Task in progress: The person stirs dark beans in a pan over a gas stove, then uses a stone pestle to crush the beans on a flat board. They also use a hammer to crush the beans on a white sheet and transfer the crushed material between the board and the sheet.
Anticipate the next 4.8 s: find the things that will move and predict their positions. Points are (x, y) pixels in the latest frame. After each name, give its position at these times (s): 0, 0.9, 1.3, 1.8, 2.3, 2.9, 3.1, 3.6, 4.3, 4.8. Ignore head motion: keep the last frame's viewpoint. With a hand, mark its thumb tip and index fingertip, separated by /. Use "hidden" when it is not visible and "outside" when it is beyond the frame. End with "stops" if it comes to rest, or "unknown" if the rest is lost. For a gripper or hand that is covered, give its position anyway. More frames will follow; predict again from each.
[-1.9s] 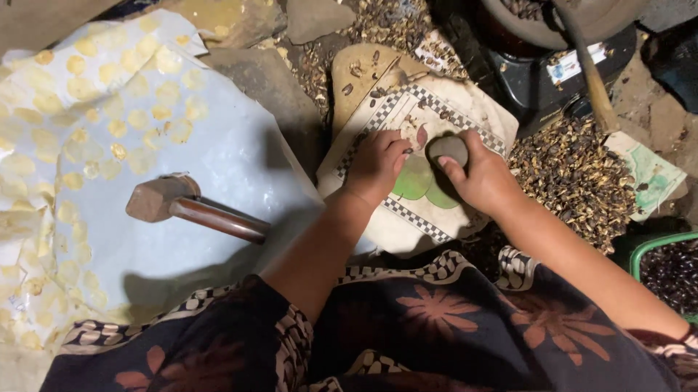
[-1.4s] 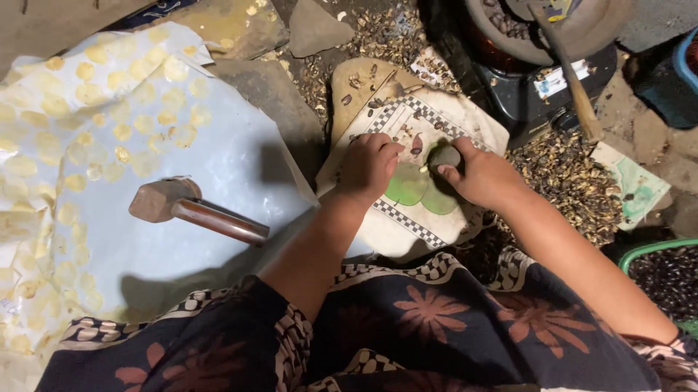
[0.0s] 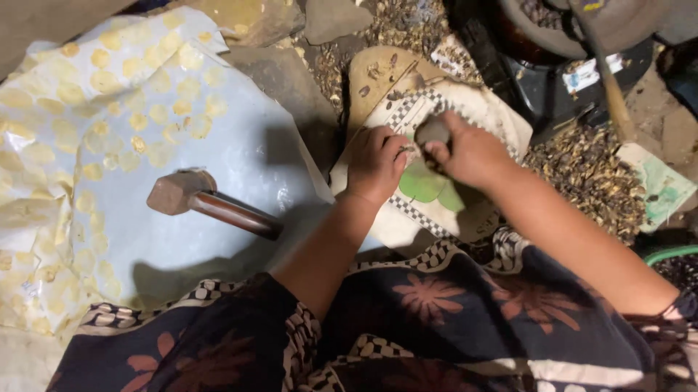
round grey stone pestle: (432, 133) (422, 155) (418, 146) (426, 157) (429, 136) (406, 145) (415, 132) (413, 142) (423, 147) (414, 130)
left hand: (404, 158)/(404, 149) (404, 157)/(404, 148) (395, 160)/(395, 140) (404, 157)/(402, 149) (391, 160)/(395, 145) (387, 156)/(386, 140) (387, 155)/(389, 144) (393, 157)/(388, 142) (396, 153)/(396, 142) (378, 157)/(376, 147)
right hand: (432, 157)/(441, 135) (426, 173)/(432, 145) (421, 159)/(426, 127) (431, 177)/(431, 145) (424, 157)/(435, 131) (411, 165)/(411, 133) (415, 154)/(424, 128) (413, 161)/(416, 129) (423, 167)/(429, 139) (411, 151)/(423, 126)

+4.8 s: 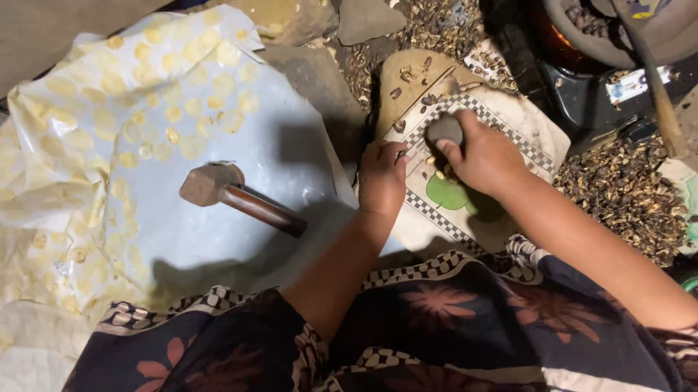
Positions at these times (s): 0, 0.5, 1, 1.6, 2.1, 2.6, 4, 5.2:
round grey stone pestle: (444, 132) (432, 131) (433, 138) (500, 152) (500, 152) (500, 152) (500, 152) hidden
handful of pale shelled beans: (435, 169) (435, 169) (435, 169) (435, 169) (435, 169) (479, 180) (432, 152) (431, 180)
left hand: (404, 157)/(403, 147) (406, 151)/(401, 125) (422, 172)/(404, 138) (449, 187)/(455, 177) (461, 182)/(459, 180) (419, 156)/(415, 159) (409, 130)/(414, 130) (436, 157)/(440, 153)
right hand: (440, 153)/(453, 128) (429, 155)/(438, 123) (438, 157)/(441, 126) (472, 187)/(475, 188) (483, 209)/(485, 200) (449, 185)/(451, 177) (449, 183)/(448, 171) (465, 150)/(461, 134)

